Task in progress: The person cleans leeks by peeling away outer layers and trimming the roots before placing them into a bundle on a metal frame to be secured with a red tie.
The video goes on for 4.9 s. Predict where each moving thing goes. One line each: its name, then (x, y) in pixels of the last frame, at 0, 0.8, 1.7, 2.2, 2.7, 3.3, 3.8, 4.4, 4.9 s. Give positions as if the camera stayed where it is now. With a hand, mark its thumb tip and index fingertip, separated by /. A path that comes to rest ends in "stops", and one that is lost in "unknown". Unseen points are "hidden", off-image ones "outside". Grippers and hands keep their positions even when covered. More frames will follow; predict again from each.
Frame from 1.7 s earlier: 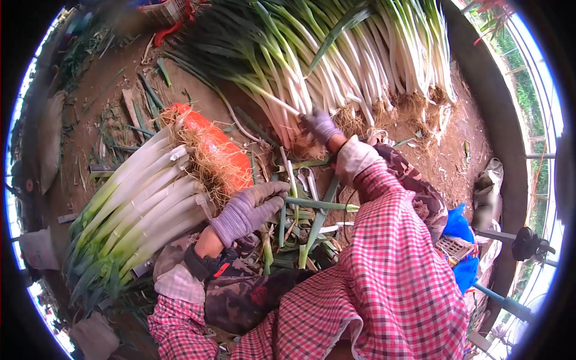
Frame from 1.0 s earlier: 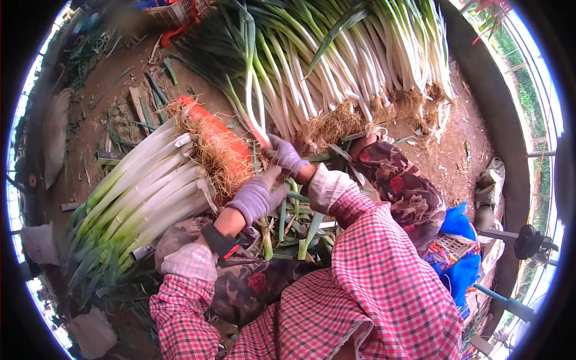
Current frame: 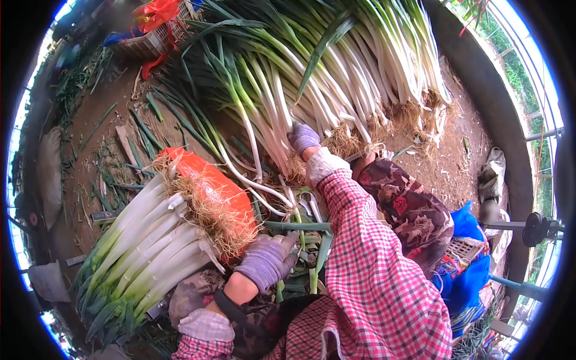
long white and green leek: (280, 94) (300, 196) outside hidden (87, 291) (85, 288) (81, 270) (81, 286) (80, 291)
left hand: (295, 257)/(292, 235) (294, 231)/(296, 199) (299, 302)/(292, 304) unknown
right hand: (288, 133)/(294, 129) (306, 231)/(306, 229) unknown

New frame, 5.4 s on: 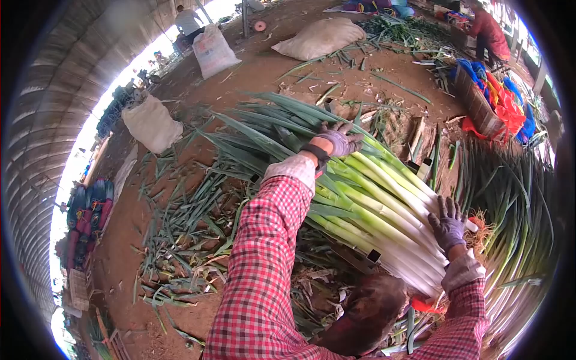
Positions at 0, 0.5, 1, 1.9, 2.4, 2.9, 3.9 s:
long white and green leek: (387, 155) (387, 155) (387, 155) (425, 185) (416, 181) (413, 177) hidden
left hand: (360, 147)/(360, 135) (361, 149)/(361, 135) (381, 177)/(387, 170) (382, 167)/(391, 156) (380, 166)/(389, 161) (378, 168)/(385, 168) (475, 357)/(480, 350)

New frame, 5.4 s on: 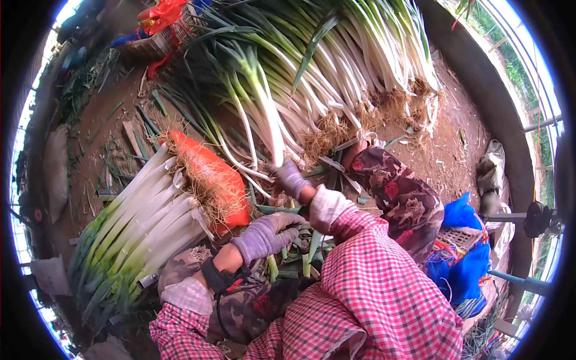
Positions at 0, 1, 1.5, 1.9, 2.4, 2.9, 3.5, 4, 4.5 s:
thick white and green leek: (268, 110) (275, 126) (281, 126) (278, 144) (302, 229) (96, 268) (113, 228) (118, 213) (115, 204)
left hand: (297, 233)/(302, 221) (280, 211)/(281, 190) (279, 231)/(284, 208) (254, 176)/(263, 170) (219, 147)/(241, 140) unknown
right hand: (265, 165)/(269, 163) (292, 199)/(290, 192) (299, 179)/(297, 180) (296, 210)/(295, 208) (381, 328)/(365, 310) (300, 291)/(277, 253) (170, 181)/(158, 170) (156, 181)/(148, 171) (159, 167)/(153, 161)

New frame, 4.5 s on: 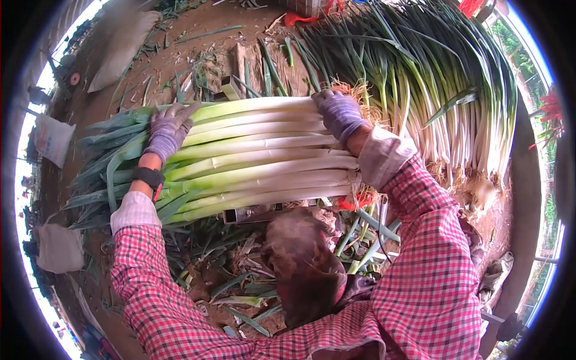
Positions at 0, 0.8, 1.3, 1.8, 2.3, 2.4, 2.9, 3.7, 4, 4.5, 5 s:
thick white and green leek: (236, 107) (225, 114) (220, 113) (221, 113) (205, 116) (205, 116) (205, 116) hidden hidden hidden hidden
left hand: (189, 125)/(197, 105) (199, 121)/(204, 109) (203, 120)/(210, 108) (202, 122)/(209, 108) (161, 149)/(164, 112) (140, 154)/(144, 116) (74, 155)/(74, 136) (268, 130)/(261, 87) (447, 224)/(449, 208) (411, 211)/(412, 203) (413, 215)/(412, 209)
right hand: (326, 110)/(319, 100) (328, 112)/(319, 99) (296, 126)/(290, 90) (294, 128)/(288, 93) (288, 132)/(289, 93) (288, 129)/(289, 93) (287, 131)/(288, 93) (316, 124)/(318, 83) (405, 200)/(401, 193) (391, 150)/(408, 146) (395, 164)/(399, 161)

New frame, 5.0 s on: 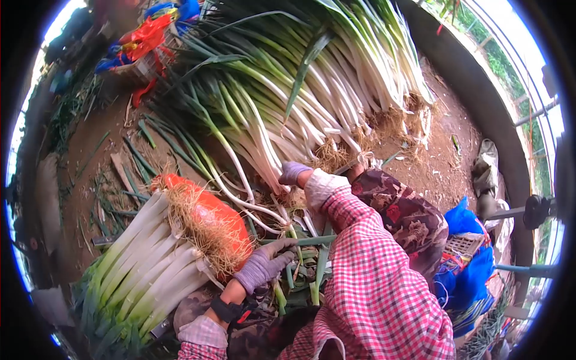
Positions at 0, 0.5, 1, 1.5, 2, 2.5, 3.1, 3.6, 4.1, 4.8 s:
leek with loose outer skin: hidden (300, 105) (278, 168) (267, 191) (270, 219) (271, 224) (265, 221) (295, 214) (311, 241) (255, 247)
left hand: (293, 255)/(296, 242) (300, 247)/(303, 234) (286, 224)/(282, 207) (270, 201)/(280, 202) (290, 228)/(294, 223) (284, 232)/(294, 229) (283, 219)/(286, 222) (273, 227)/(277, 227) (283, 227)/(292, 229) (191, 203)/(184, 189)
right hand: (278, 181)/(284, 171) (321, 145)/(328, 137) (312, 232)/(308, 235) (312, 327)/(308, 325) (305, 271)/(298, 274) (343, 269)/(323, 274) (309, 298)/(302, 294) (369, 259)/(342, 264) (391, 256)/(357, 268) (329, 307)/(319, 284)

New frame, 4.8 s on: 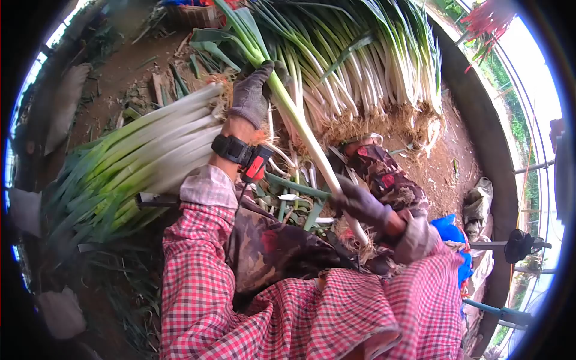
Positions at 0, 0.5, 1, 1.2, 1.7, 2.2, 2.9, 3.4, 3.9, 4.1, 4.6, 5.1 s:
leek with loose outer skin: (293, 115) (139, 129) (132, 128) (137, 124) (150, 117) (157, 117) (149, 119) stops
long white and green leek: hidden hidden hidden hidden hidden hidden hidden (290, 84) (307, 84) (309, 83) (301, 86) (324, 118)
left hand: (269, 65)/(267, 59) (71, 126)/(73, 109) (82, 183)/(75, 172) (111, 165)/(109, 150) (108, 159)/(107, 143) (103, 159)/(105, 144) (215, 119)/(214, 101) (301, 157)/(307, 142) (305, 155)/(310, 145) (303, 144)/(305, 136) (299, 134)/(301, 138) (307, 130)/(298, 90)
right hand: (331, 197)/(325, 181) (267, 168)/(256, 161) (199, 102)/(193, 96) (212, 102)/(211, 99) (212, 100)/(209, 90) (214, 116)/(212, 113) (313, 128)/(314, 120) (284, 125)/(295, 115) (318, 120)/(321, 118) (321, 109)/(314, 116) (314, 112)/(309, 117) (368, 221)/(358, 209)

